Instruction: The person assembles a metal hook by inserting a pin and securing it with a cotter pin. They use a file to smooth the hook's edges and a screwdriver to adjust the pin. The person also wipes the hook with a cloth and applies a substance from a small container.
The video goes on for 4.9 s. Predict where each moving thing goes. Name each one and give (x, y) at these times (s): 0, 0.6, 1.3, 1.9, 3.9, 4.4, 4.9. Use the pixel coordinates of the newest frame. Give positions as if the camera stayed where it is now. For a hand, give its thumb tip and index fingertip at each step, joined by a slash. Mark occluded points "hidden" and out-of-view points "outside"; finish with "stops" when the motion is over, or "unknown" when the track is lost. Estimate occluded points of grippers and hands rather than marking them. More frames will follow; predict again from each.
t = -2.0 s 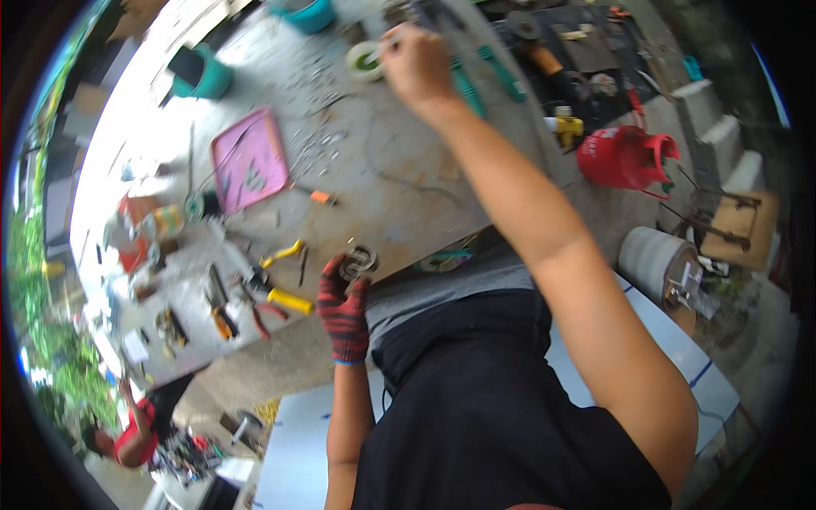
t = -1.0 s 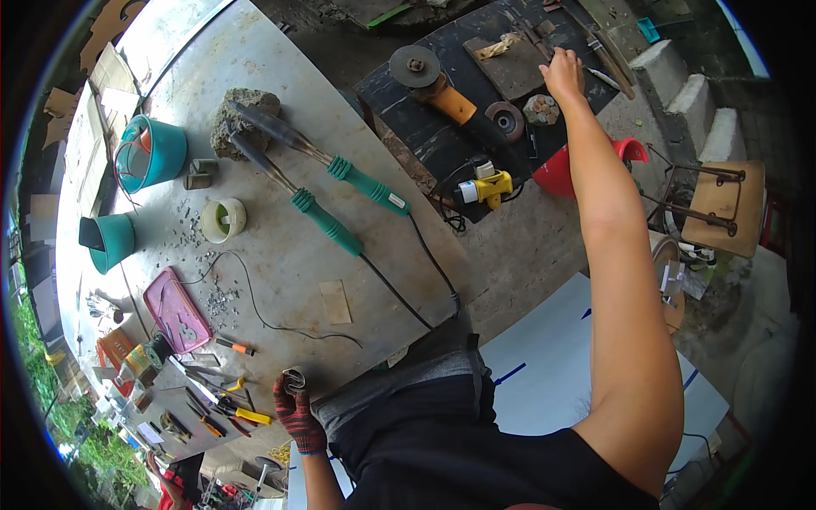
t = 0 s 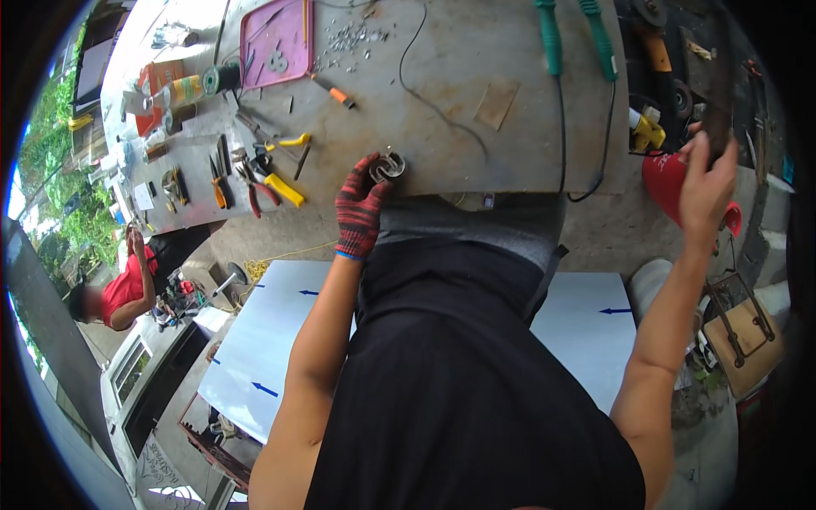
small curved metal workpiece (hook): (389, 166) (406, 173) (413, 180) stops
rusty wooden-handled file with bent tip: (719, 96) (445, 233) stops
left hand: (388, 185)/(374, 155) (409, 191)/(391, 164) (415, 196)/(397, 170) stops
right hand: (700, 134)/(700, 121) (474, 275)/(475, 240) (480, 269)/(474, 233) stops

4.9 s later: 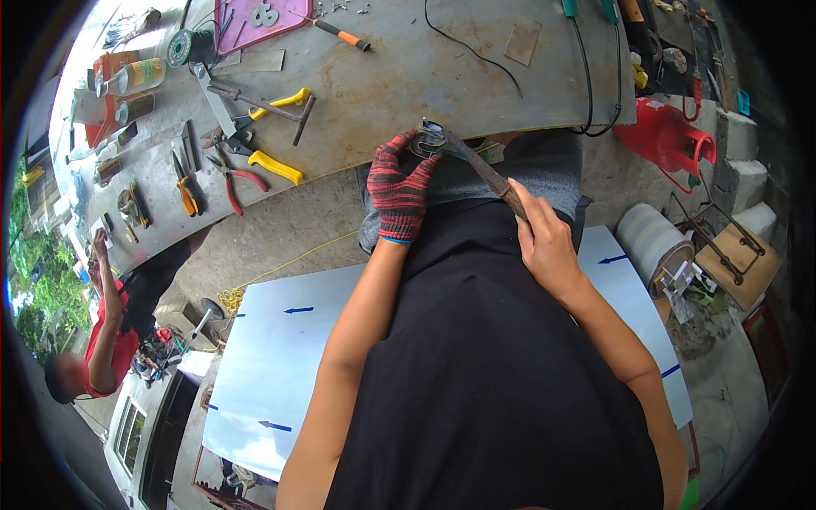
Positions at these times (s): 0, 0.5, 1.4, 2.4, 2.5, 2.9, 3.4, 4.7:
rusty wooden-handled file with bent tip: (491, 176) (502, 174) (495, 176) (493, 178) (493, 179) (491, 177) (507, 181) (526, 158)
left hand: (434, 159)/(408, 135) (435, 161)/(407, 138) (437, 161)/(411, 137) (436, 164)/(413, 139) (436, 164)/(413, 140) (433, 162)/(411, 139) (431, 161)/(406, 136) (415, 159)/(392, 130)
right hand: (521, 224)/(515, 179) (531, 223)/(528, 181) (527, 221)/(520, 178) (524, 227)/(518, 182) (524, 228)/(518, 181) (526, 224)/(517, 178) (538, 227)/(534, 183) (547, 219)/(549, 179)

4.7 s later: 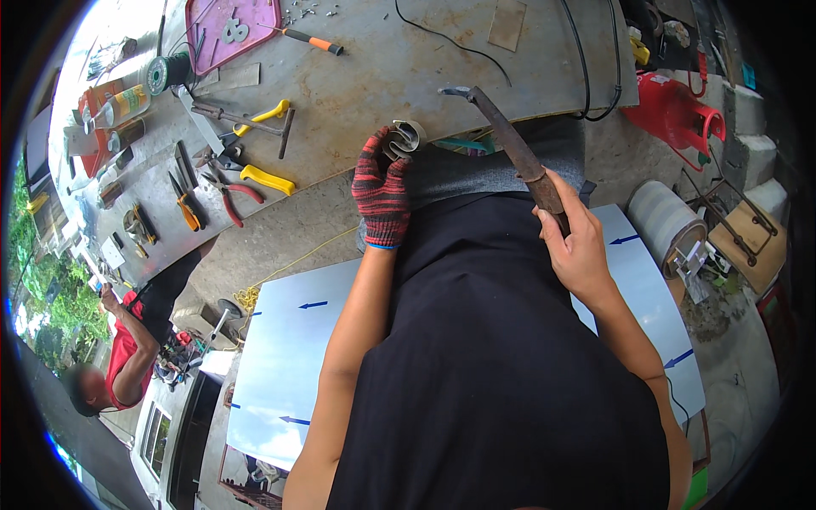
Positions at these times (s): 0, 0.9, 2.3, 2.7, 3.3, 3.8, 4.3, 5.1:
small curved metal workpiece (hook): (403, 138) (414, 107) (409, 103) (408, 106) (417, 103) (410, 113) stops
rusty wooden-handled file with bent tip: (518, 150) (558, 137) (559, 145) (561, 142) (563, 140) (722, 74) outside (681, 1)
left hand: (405, 157)/(379, 130) (401, 95)/(404, 78) (415, 110)/(397, 84) (385, 108)/(371, 86) (420, 114)/(411, 80) (370, 122)/(348, 94) (331, 169)/(318, 156) (338, 178)/(324, 161)
right hand: (543, 215)/(543, 172) (561, 205)/(574, 163) (561, 209)/(573, 168) (564, 206)/(576, 166) (564, 206)/(576, 165) (708, 106)/(720, 96) (696, 19)/(705, 20) (685, 17)/(692, 16)

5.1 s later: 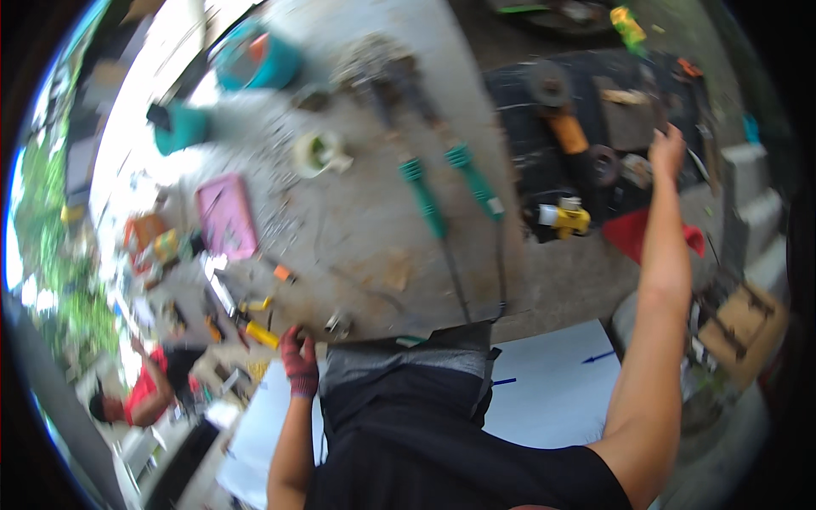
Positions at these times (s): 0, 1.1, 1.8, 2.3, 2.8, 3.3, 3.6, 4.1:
orange and black screwdriver: (279, 270) (279, 270) (291, 229) (303, 312) (251, 332) (228, 382) (242, 387) (256, 402)
crumpled off-white rag: hidden hidden (163, 336) (165, 317) (154, 338) (208, 385) (211, 390) (222, 373)
left hand: (309, 338)/(300, 325) (310, 326)/(304, 317) (242, 347)/(236, 342) (185, 297)/(177, 296) (168, 331)/(164, 327) (225, 370)/(222, 359) (229, 375)/(224, 364) (234, 363)/(227, 350)
right hand: (661, 130)/(670, 124) (639, 190)/(647, 186) (300, 232)/(298, 218) (319, 310)/(317, 300) (267, 330)/(261, 321) (235, 384)/(236, 376) (248, 388)/(251, 382) (260, 400)/(264, 395)

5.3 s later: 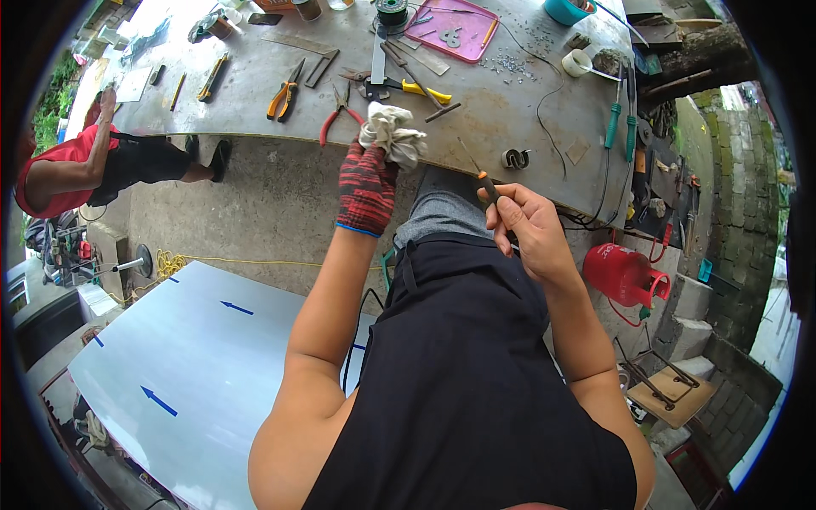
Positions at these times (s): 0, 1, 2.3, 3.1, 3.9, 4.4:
orange and black screwdriver: (490, 189) (516, 190) (419, 52) (424, 41) outside outside
crumpled off-white rag: (391, 134) (358, 124) (254, 90) stops
small clear bottle with yellow label: outside outside outside outside outside (366, 17)
left hand: (382, 136)/(377, 119) (345, 129)/(323, 109) (217, 1)/(201, 3) (225, 16)/(208, 11) outside (389, 29)/(353, 5)
right hand: (502, 197)/(483, 196) (523, 193)/(504, 184) (421, 50)/(417, 55) (426, 40)/(422, 42) outside outside

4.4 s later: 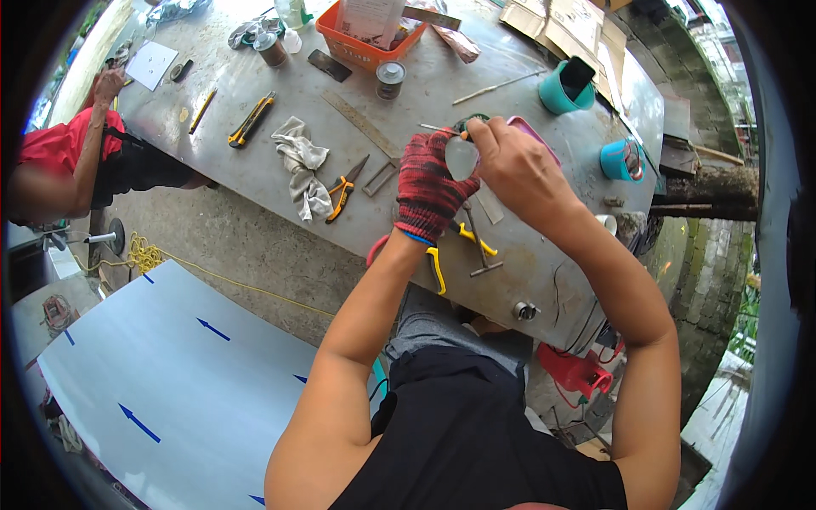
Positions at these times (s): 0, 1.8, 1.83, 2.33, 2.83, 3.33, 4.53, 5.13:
orange and black screwdriver: (464, 133) (525, 320) (525, 321) (521, 320) (543, 333) (563, 333) (566, 333) (544, 327)
small clear bottle with yellow label: (460, 157) (516, 294) (516, 295) (515, 299) (516, 307) hidden hidden (515, 322)
left hand: (475, 178)/(452, 134) (530, 287)/(524, 269) (532, 287)/(524, 271) (535, 281)/(517, 278) (534, 292)/(522, 284) (537, 293)/(526, 282) (538, 285)/(529, 277) (503, 272)/(511, 270)
right hand: (482, 149)/(478, 128) (529, 327)/(521, 323) (529, 325)/(522, 321) (521, 322)/(517, 328) (543, 337)/(538, 332) (564, 341)/(571, 330) (570, 342)/(574, 333) (557, 330)/(553, 324)

